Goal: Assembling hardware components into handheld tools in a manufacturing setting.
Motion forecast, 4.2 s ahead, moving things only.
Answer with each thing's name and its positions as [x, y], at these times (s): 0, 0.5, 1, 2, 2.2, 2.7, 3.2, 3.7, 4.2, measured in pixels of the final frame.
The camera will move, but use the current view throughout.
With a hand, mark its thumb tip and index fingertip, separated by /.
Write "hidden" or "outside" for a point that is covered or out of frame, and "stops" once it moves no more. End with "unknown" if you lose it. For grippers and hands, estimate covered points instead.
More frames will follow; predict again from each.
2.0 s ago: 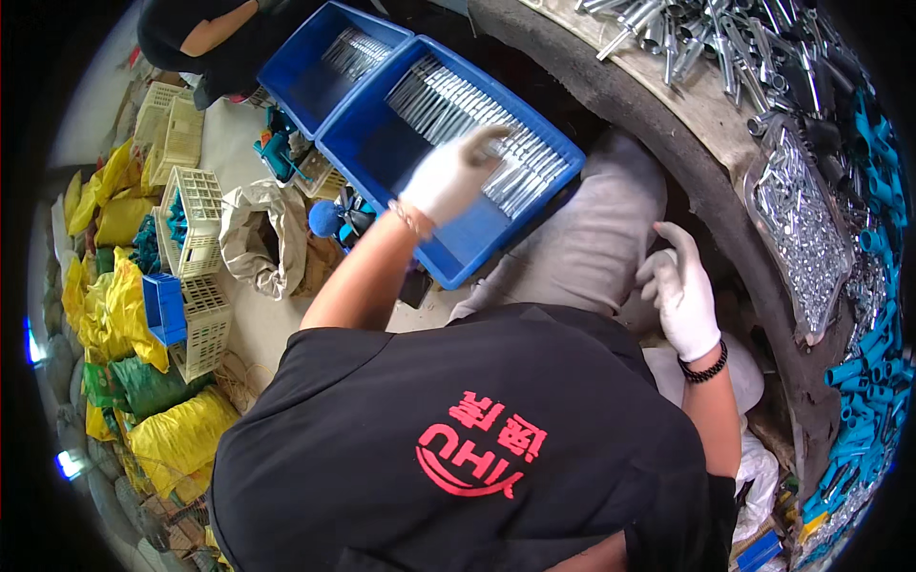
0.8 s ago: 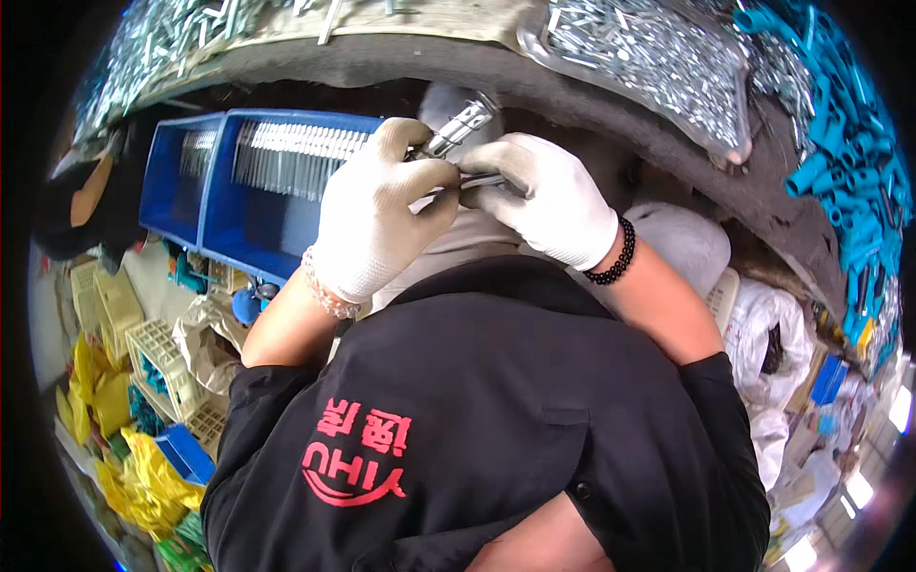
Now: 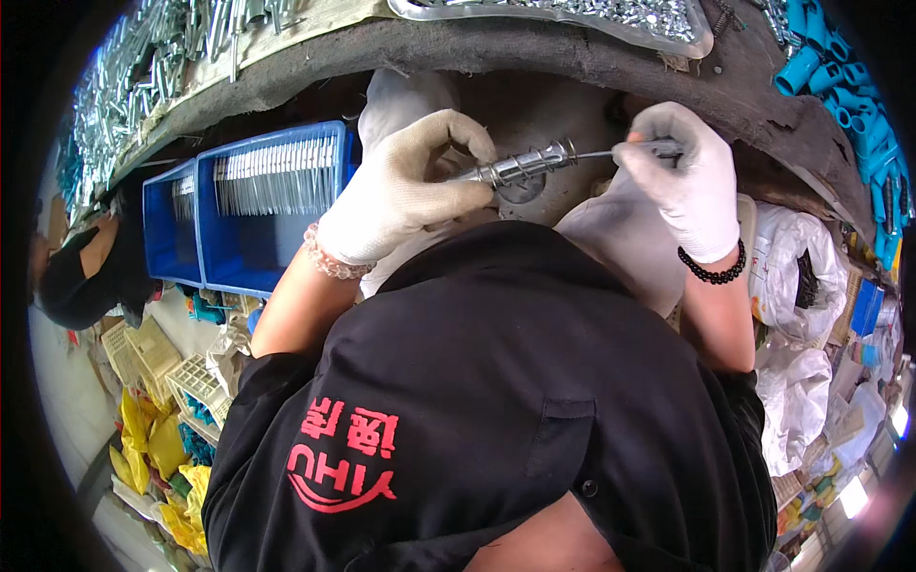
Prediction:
slotted steel barrel tube: [484, 174] [478, 176] [485, 184] [494, 174] [499, 179] [452, 195] [452, 215] [439, 222] [400, 221]
steel firing pin rod: [637, 149] [607, 156] [596, 156] [559, 152] [569, 152] [533, 150] hidden hidden hidden
teal plastic housing tube: hidden hidden hidden [807, 58] [792, 76] [623, 126] [544, 184] [509, 196] [454, 138]
left hand: [477, 188]/[484, 162] [489, 189]/[478, 174] [486, 199]/[479, 178] [474, 183]/[471, 170] [485, 185]/[487, 174] [438, 173]/[446, 175] [472, 172]/[473, 193] [452, 171]/[469, 172] [434, 165]/[491, 157]
right hand: [617, 149]/[634, 143] [580, 159]/[599, 151] [569, 161]/[582, 160] [790, 84]/[788, 68] [811, 73]/[793, 50] [645, 138]/[642, 119] [567, 176]/[567, 159] [530, 203]/[537, 179] outside

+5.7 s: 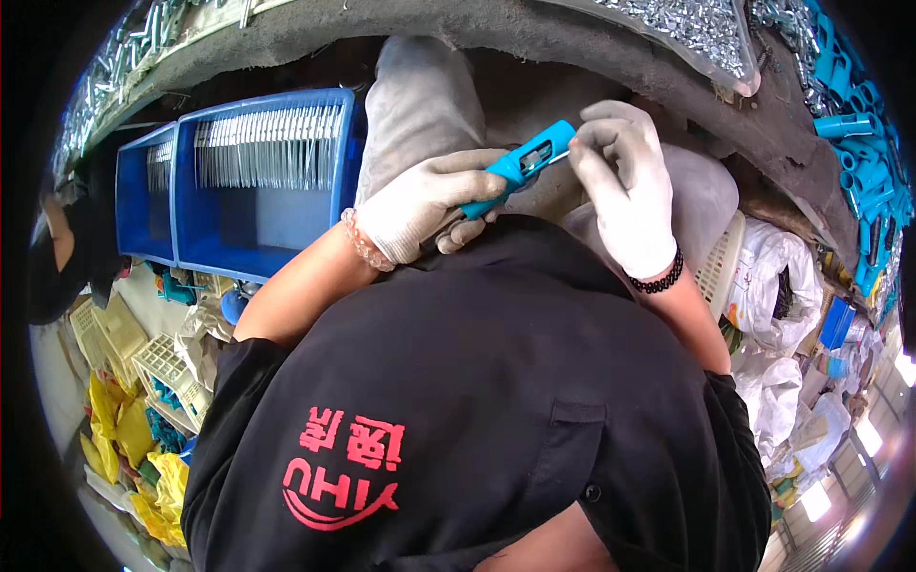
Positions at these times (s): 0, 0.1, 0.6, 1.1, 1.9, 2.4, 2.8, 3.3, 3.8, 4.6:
slotted steel barrel tube: [449, 222] [452, 222] [445, 231] [463, 217] [501, 189] [509, 201] [487, 210] [467, 187] [474, 208] [414, 98]
teal plastic housing tube: [518, 169] [517, 171] [511, 175] [545, 166] [584, 72] [584, 71] [550, 80] [516, 50] [541, 54] outside
left hand: [498, 183]/[515, 170] [498, 183]/[518, 172] [503, 197]/[529, 176] [522, 200]/[538, 165] [575, 102]/[578, 71] [570, 116]/[567, 52] [548, 92]/[558, 91] [472, 24]/[540, 106] [481, 22]/[569, 88] [309, 1]/[396, 3]
right hand: [577, 155]/[578, 145] [561, 158]/[563, 146] [538, 188]/[550, 182] [574, 168]/[581, 145] [687, 23]/[685, 13] [577, 113]/[602, 99] [670, 61]/[683, 58] [675, 43]/[668, 30] [570, 78]/[610, 55] unknown

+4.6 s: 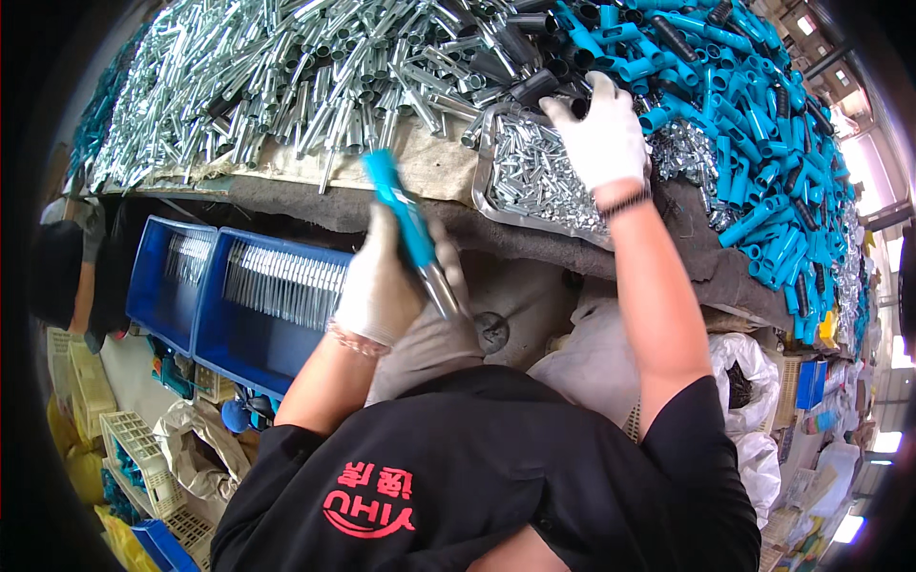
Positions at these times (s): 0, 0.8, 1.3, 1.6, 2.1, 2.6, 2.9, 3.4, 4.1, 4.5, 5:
slotted steel barrel tube: [438, 286] [497, 345] hidden hidden hidden hidden hidden hidden hidden hidden hidden
teal plastic housing tube: [401, 209] [530, 334] [549, 320] [524, 320] [523, 321] [539, 319] [508, 314] [443, 294] [477, 344] [487, 340] [491, 334]
black grip sleeve: [575, 104] [573, 304] [572, 287] [551, 284] [547, 286] [567, 315] [534, 309] [464, 279] [512, 342] [522, 337] [529, 329]
long dark coil spring: hidden [686, 206] [669, 199] [683, 204] [661, 229] [627, 266] [595, 298] [503, 247] hidden hidden hidden
teal and black pistol handle: hidden hidden hidden hidden hidden hidden [697, 42] [688, 40] [637, 322] [616, 315] [643, 309]
left hand: [379, 203]/[430, 219] [549, 313]/[551, 326] [572, 298]/[561, 302] [554, 295]/[542, 301] [547, 294]/[534, 303] [570, 351]/[560, 296] [545, 340]/[538, 300] [477, 304]/[463, 270] [516, 375]/[514, 340] [528, 372]/[519, 343] [530, 372]/[520, 319]
right hand: [553, 105]/[579, 92] [576, 322]/[597, 264] [670, 208]/[682, 200] [704, 214]/[700, 223] [719, 225]/[716, 223] [611, 313]/[616, 312] [600, 269]/[594, 265] [695, 52]/[706, 54] [628, 318]/[623, 275] [620, 329]/[637, 277] [670, 314]/[655, 277]

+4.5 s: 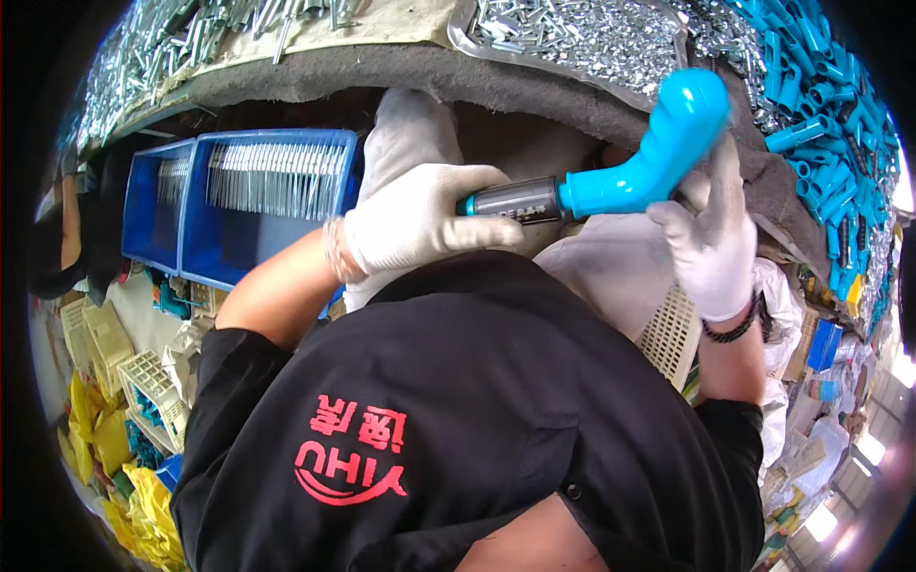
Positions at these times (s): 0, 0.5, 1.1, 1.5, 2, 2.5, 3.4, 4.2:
slotted steel barrel tube: hidden hidden hidden hidden hidden [481, 182] [503, 187] [508, 187]
teal plastic housing tube: [469, 206] [476, 199] [485, 234] [459, 201] [443, 174] [420, 167] [438, 174] [446, 173]
black grip sleeve: [517, 203] [527, 194] [520, 241] [482, 198] [466, 166] [350, 155] [365, 164] [378, 163]
teal and black pistol handle: [651, 164] [696, 157] [706, 273] [684, 187] [584, 183] [265, 158] [303, 171] [316, 167]
left hand: [522, 250]/[515, 214] [526, 251]/[517, 182] [505, 241]/[524, 202] [500, 247]/[530, 211] [475, 191]/[484, 162] [409, 148]/[454, 140] [446, 163]/[482, 156] [451, 154]/[482, 152]
right hand: [651, 207]/[675, 144] [722, 194]/[702, 142] [725, 237]/[688, 182] [738, 317]/[703, 253] [732, 151]/[709, 125] [748, 55]/[747, 57] [549, 217]/[565, 181] [547, 203]/[569, 170]

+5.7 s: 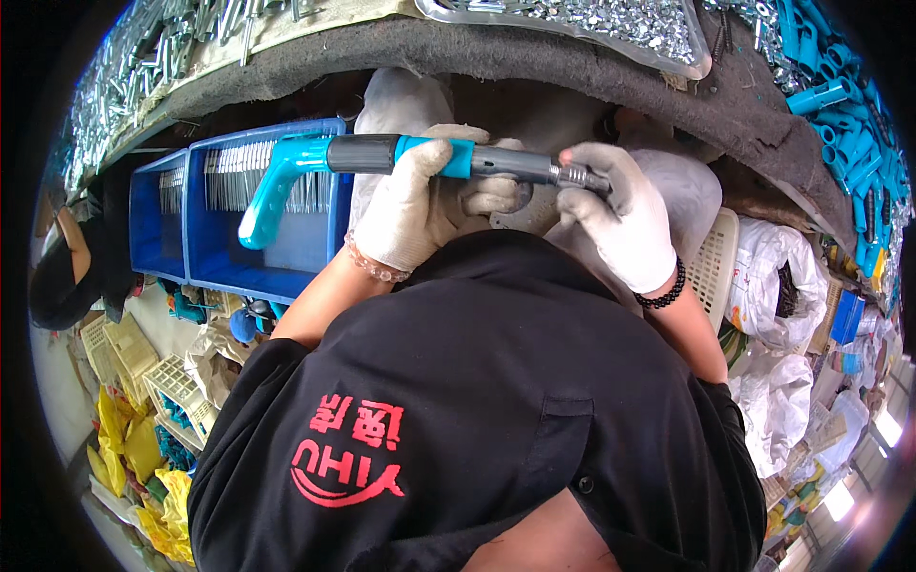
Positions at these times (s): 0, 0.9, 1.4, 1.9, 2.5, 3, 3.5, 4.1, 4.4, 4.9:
slotted steel barrel tube: [508, 163] [506, 167] [504, 169] [514, 174] [509, 172] [508, 174] [515, 178] [521, 180] [523, 180] hidden
teal plastic housing tube: [437, 156] [418, 160] [412, 165] [420, 165] [420, 164] [420, 164] [424, 165] [556, 152] [541, 179] hidden
black grip sleeve: [364, 153] [345, 161] [332, 166] [345, 164] [347, 160] [348, 160] [352, 159] [586, 161] [564, 177] [562, 203]
teal and black pistol handle: [278, 174] [269, 182] [256, 183] [269, 179] [273, 174] [275, 173] [275, 173] [650, 198] [614, 188] hidden
threaded steel nozzle: [580, 177] [565, 176] [551, 179] [552, 182] [560, 184] [549, 182] [551, 185] [518, 182] [508, 182] hidden
left hand: [443, 141]/[480, 137] [477, 155]/[495, 144] [486, 165]/[496, 141] [491, 168]/[500, 149] [491, 170]/[499, 153] [489, 167]/[499, 151] [499, 170]/[506, 157] [533, 148]/[545, 111] [526, 97]/[518, 80] [550, 196]/[555, 175]
right hand: [572, 177]/[573, 170] [548, 180]/[559, 174] [541, 186]/[553, 164] [551, 191]/[551, 176] [556, 180]/[553, 176] [557, 186]/[556, 173] [539, 197]/[549, 165] [631, 184]/[630, 166] [590, 173]/[595, 170] [573, 213]/[574, 196]

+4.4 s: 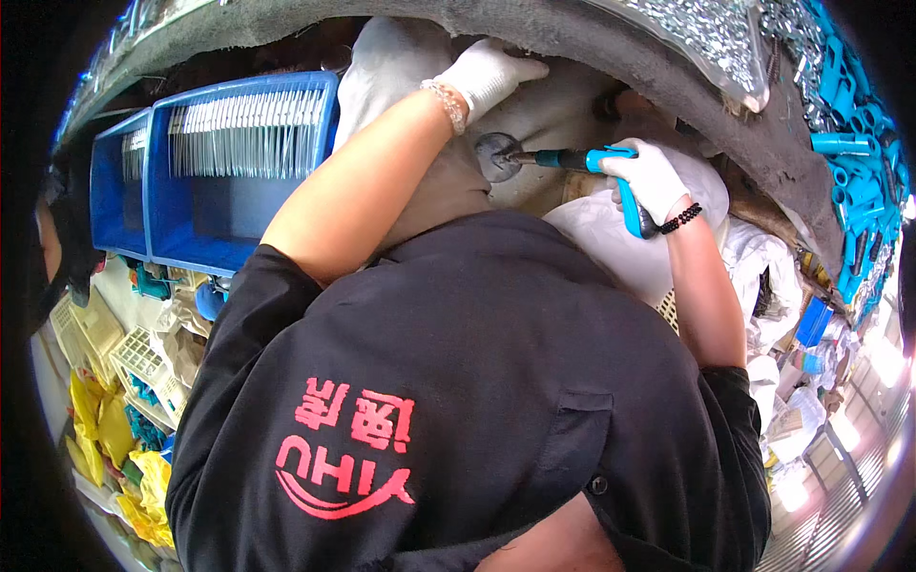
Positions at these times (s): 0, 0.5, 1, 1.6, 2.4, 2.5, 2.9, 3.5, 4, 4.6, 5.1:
slotted steel barrel tube: [527, 157] hidden hidden [639, 228] hidden hidden hidden hidden hidden hidden hidden
teal plastic housing tube: [547, 159] hidden hidden [677, 263] hidden hidden hidden hidden hidden hidden hidden
black grip sleeve: [572, 160] [565, 186] [639, 238] [703, 292] hidden hidden hidden hidden hidden hidden hidden
teal and black pistol handle: [624, 179] hidden hidden [720, 328] hidden hidden hidden hidden hidden hidden hidden
threaded steel nozzle: [511, 157] hidden hidden [633, 226] hidden hidden hidden hidden hidden hidden hidden
slotted steel barrel tube: hidden hidden hidden hidden hidden hidden hidden hidden [753, 77] [588, 105] [476, 146]
left hand: [549, 71]/[537, 50] [559, 180]/[563, 157] [534, 166]/[529, 161] [636, 235]/[673, 195] [459, 198]/[473, 144] [461, 207]/[479, 154] [505, 201]/[526, 153] outside unknown
right hand: [602, 160]/[604, 157] [577, 198]/[579, 180] [544, 183]/[543, 183] [695, 342]/[712, 331] [605, 300]/[614, 300] [623, 277]/[629, 278] unknown

